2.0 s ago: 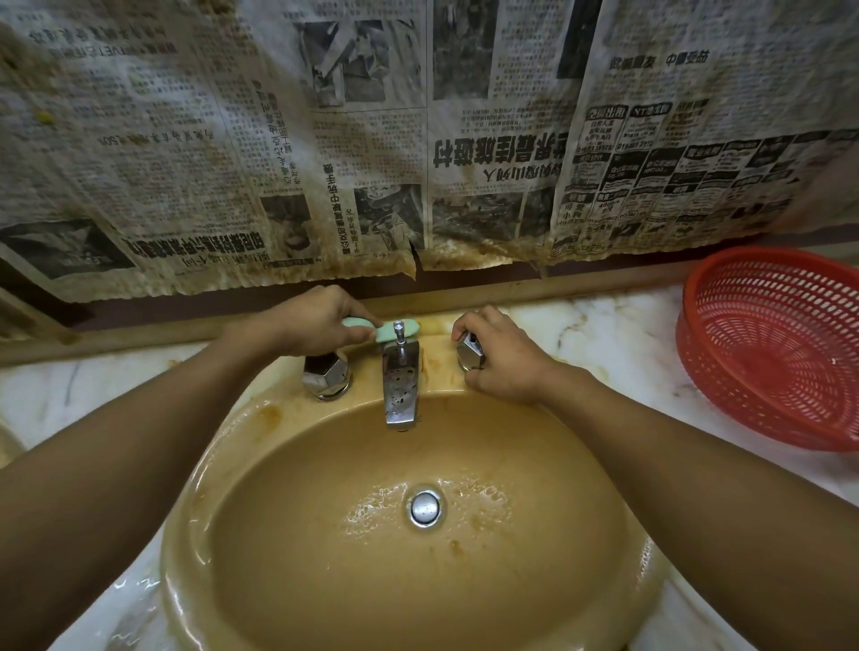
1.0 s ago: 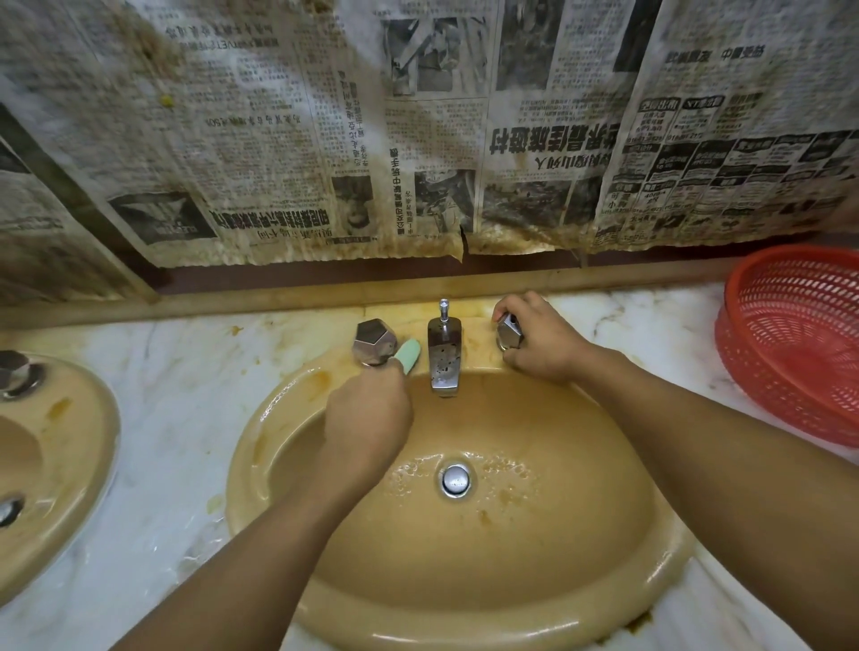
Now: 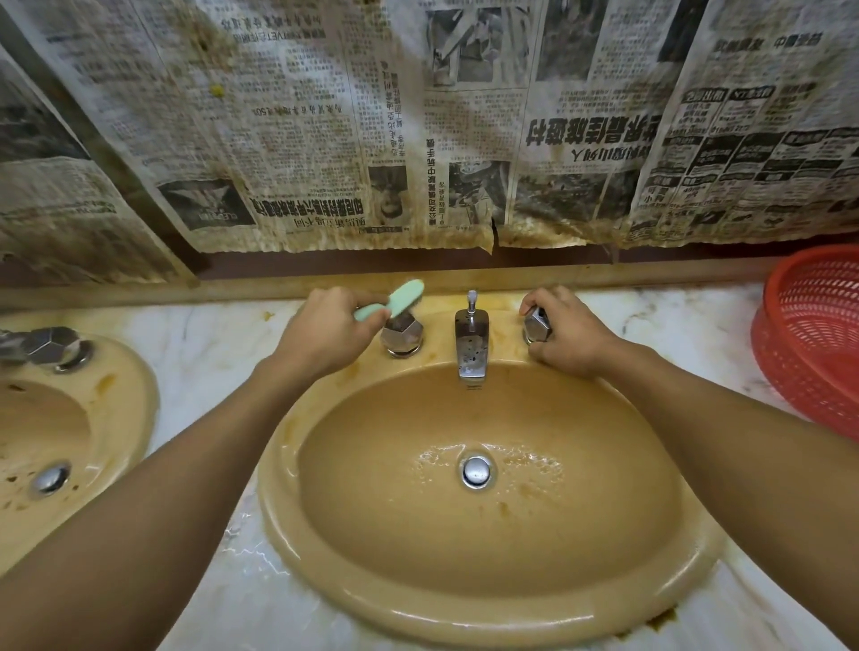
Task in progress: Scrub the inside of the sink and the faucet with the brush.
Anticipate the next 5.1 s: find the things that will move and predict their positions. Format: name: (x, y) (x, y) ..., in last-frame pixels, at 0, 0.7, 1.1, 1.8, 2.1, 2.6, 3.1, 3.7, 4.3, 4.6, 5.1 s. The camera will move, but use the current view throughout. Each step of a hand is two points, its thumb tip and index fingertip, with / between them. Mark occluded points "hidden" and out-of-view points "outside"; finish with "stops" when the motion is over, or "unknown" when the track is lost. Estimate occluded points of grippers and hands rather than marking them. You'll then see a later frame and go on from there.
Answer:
mint green scrub brush: (392, 303) (404, 314) (421, 354) (316, 393) (348, 365) (372, 360) (371, 357) (373, 344) (288, 411) (279, 438) (273, 466)
left hand: (386, 304)/(390, 296) (398, 316)/(402, 307) (370, 405)/(390, 362) (288, 398)/(296, 407) (345, 373)/(339, 346) (356, 355)/(352, 377) (364, 362)/(373, 372) (367, 348)/(375, 366) (271, 418)/(266, 421) (253, 457)/(254, 448) (239, 491)/(244, 481)
right hand: (531, 348)/(522, 315) (530, 347)/(521, 314) (530, 347)/(522, 313) (530, 347)/(522, 313) (531, 347)/(522, 313) (530, 346)/(522, 313) (529, 346)/(521, 314) (529, 346)/(521, 314) (531, 353)/(532, 292) (571, 451)/(570, 403) (586, 546)/(597, 566)

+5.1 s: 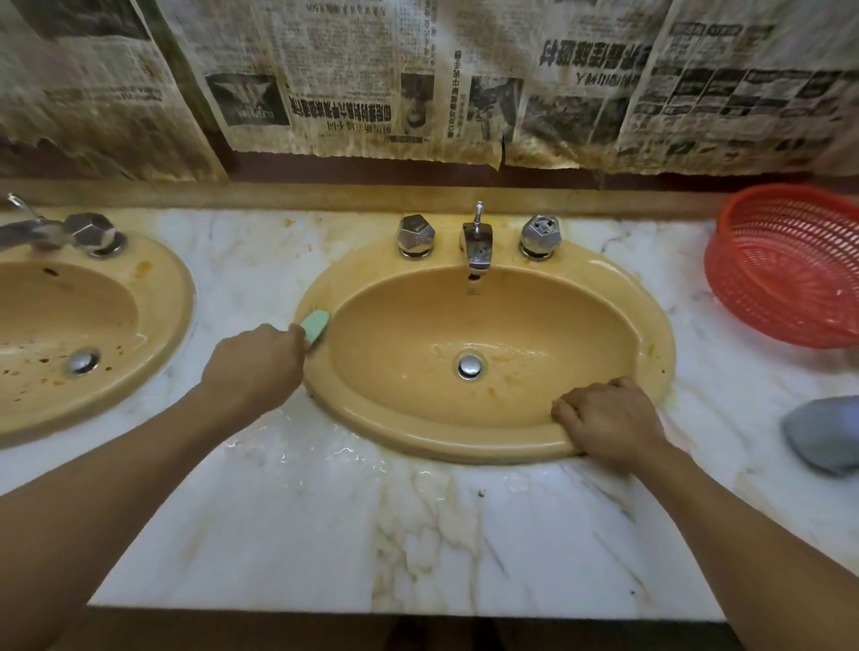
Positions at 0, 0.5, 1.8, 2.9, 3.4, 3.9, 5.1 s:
mint green scrub brush: (311, 329) (307, 332) (516, 316) (656, 319) (592, 268) (551, 268) (499, 221)
left hand: (285, 342)/(286, 340) (280, 346)/(284, 344) (512, 341)/(500, 345) (361, 363)/(367, 348) (374, 300)/(377, 265) (397, 289)/(390, 236) (405, 291)/(395, 233)
right hand: (561, 396)/(567, 421) (565, 397)/(566, 418) (507, 320)/(493, 336) (653, 326)/(666, 339) (601, 281)/(607, 274) (550, 268)/(562, 267) (530, 210)/(522, 217)

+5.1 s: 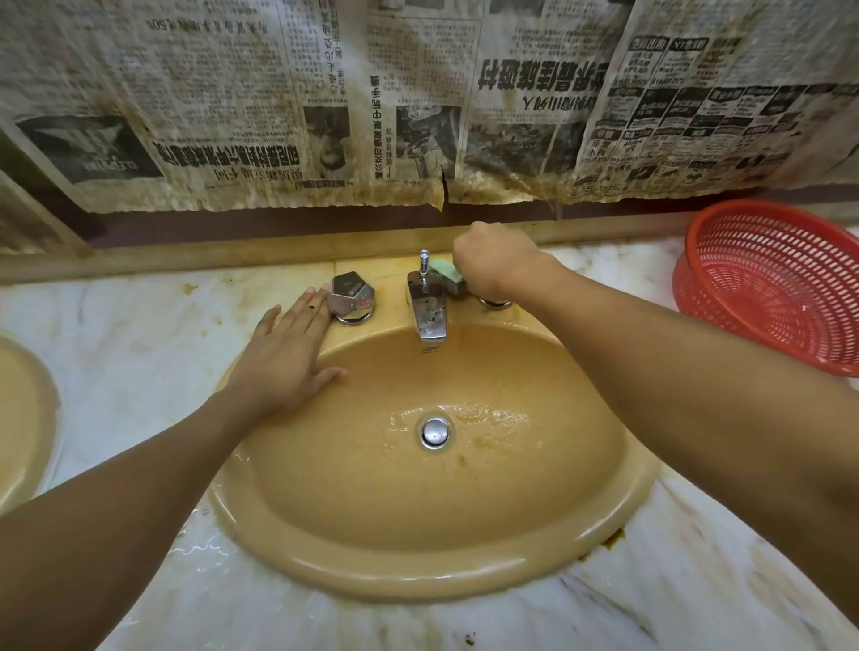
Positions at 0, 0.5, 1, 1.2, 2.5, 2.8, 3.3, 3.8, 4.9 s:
mint green scrub brush: (450, 275) (451, 268) (436, 265) (451, 271) (441, 352) (432, 370) (459, 483) (458, 528) (651, 448)
left hand: (347, 363)/(325, 293) (345, 363)/(325, 294) (349, 362)/(329, 293) (348, 363)/(329, 297) (297, 412)/(314, 332) (301, 407)/(315, 332) (278, 419)/(294, 346) (301, 468)/(282, 393) (285, 459)/(268, 393)
right hand: (485, 260)/(477, 270) (458, 274)/(461, 264) (443, 274)/(444, 262) (459, 275)/(463, 270) (441, 363)/(450, 341) (446, 382)/(444, 365) (477, 493)/(487, 478) (473, 535)/(476, 532) (668, 470)/(659, 445)

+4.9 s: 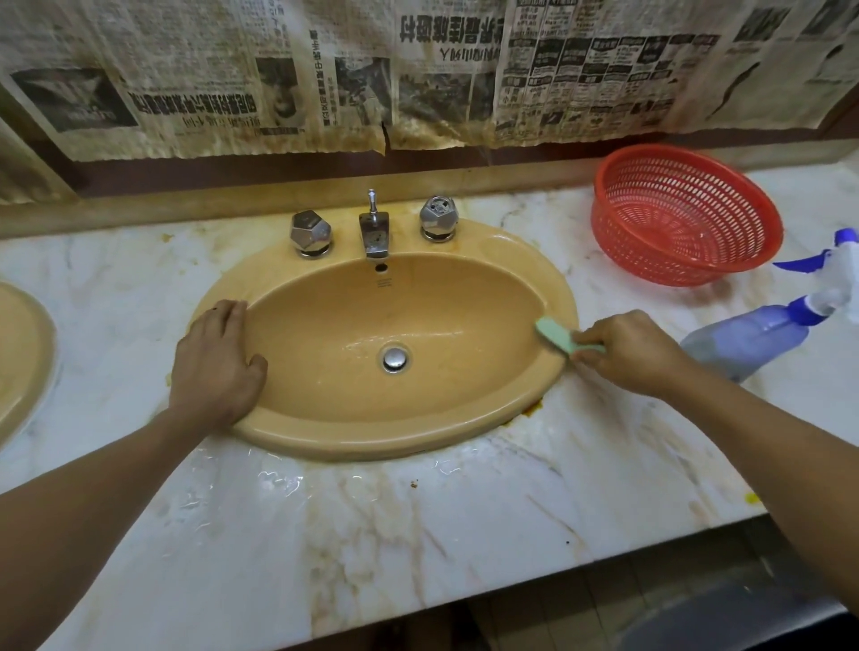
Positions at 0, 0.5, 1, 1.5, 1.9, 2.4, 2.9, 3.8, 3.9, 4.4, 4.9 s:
mint green scrub brush: (564, 340) (409, 406) (288, 418) (389, 447) (322, 460) (567, 402) (550, 410) (512, 440) (518, 438) (557, 312) (455, 249)
left hand: (257, 360)/(240, 311) (263, 360)/(235, 309) (231, 354)/(227, 317) (225, 359)/(225, 318) (231, 369)/(220, 324) (259, 364)/(220, 313) (269, 352)/(229, 302) (270, 349)/(235, 298) (269, 348)/(236, 298) (250, 336)/(243, 292) (250, 310)/(251, 283)
right hand: (575, 353)/(571, 338) (425, 421)/(446, 424) (300, 424)/(295, 410) (418, 448)/(400, 428) (382, 470)/(354, 439) (561, 410)/(569, 426) (541, 419)/(538, 427) (508, 445)/(507, 458) (509, 447)/(511, 460) (566, 318)/(575, 326) (476, 264)/(475, 261)

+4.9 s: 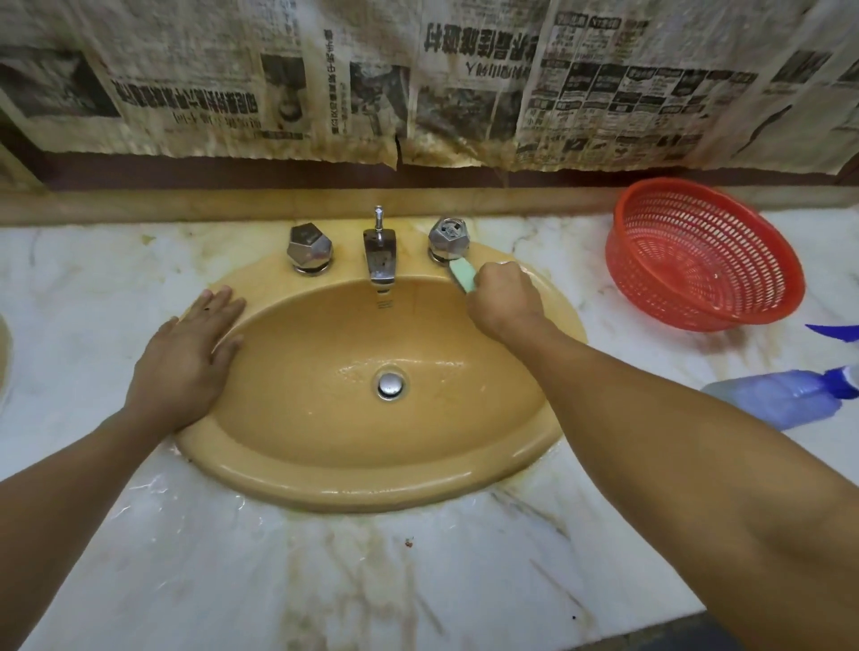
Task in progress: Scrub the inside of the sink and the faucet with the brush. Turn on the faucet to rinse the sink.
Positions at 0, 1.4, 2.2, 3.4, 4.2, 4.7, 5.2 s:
mint green scrub brush: (466, 278) (169, 390) (436, 428) (667, 454) (664, 480) stops
left hand: (236, 332)/(239, 300) (115, 368)/(130, 354) (205, 467)/(224, 429) (538, 443)/(535, 423) (430, 468)/(438, 468) (337, 433)/(321, 419) (318, 318)/(309, 289)
right hand: (487, 296)/(485, 291) (202, 388)/(206, 384) (448, 455)/(444, 436) (700, 479)/(707, 459) (764, 427)/(776, 407) (461, 333)/(461, 302) (413, 265)/(428, 226)

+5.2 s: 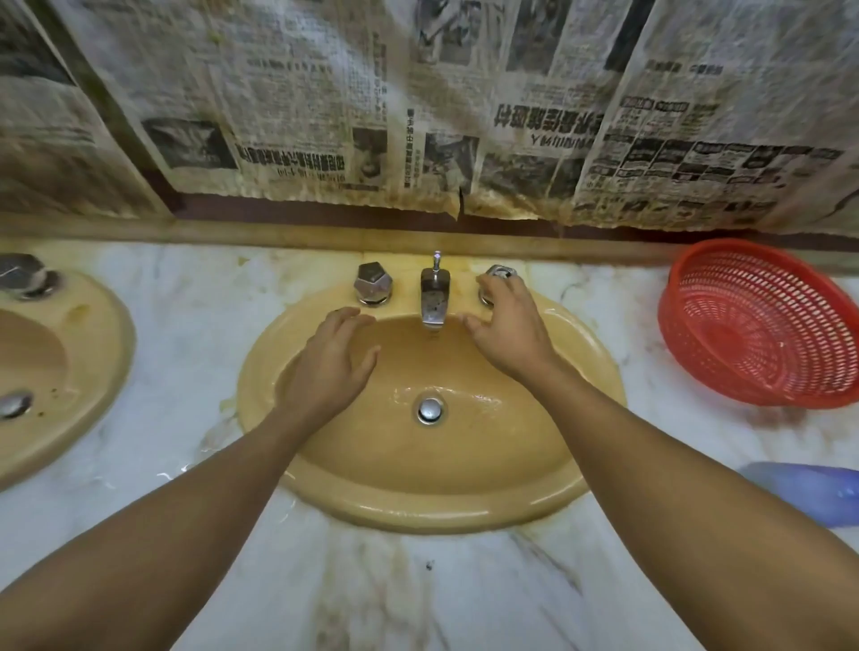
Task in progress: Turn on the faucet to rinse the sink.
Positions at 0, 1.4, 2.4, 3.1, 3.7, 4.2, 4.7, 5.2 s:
left hand: (373, 351)/(368, 323) (392, 323)/(370, 282) (450, 336)/(446, 363) (313, 404)/(317, 405) (317, 376)/(344, 321) (370, 398)/(392, 374) (441, 413)/(459, 396) (394, 438)/(410, 399)
right hand: (462, 314)/(480, 278) (477, 286)/(494, 264) (501, 308)/(503, 300) (404, 336)/(405, 347) (420, 329)/(395, 356) (441, 327)/(420, 341) (483, 265)/(475, 281) (440, 306)/(410, 355)

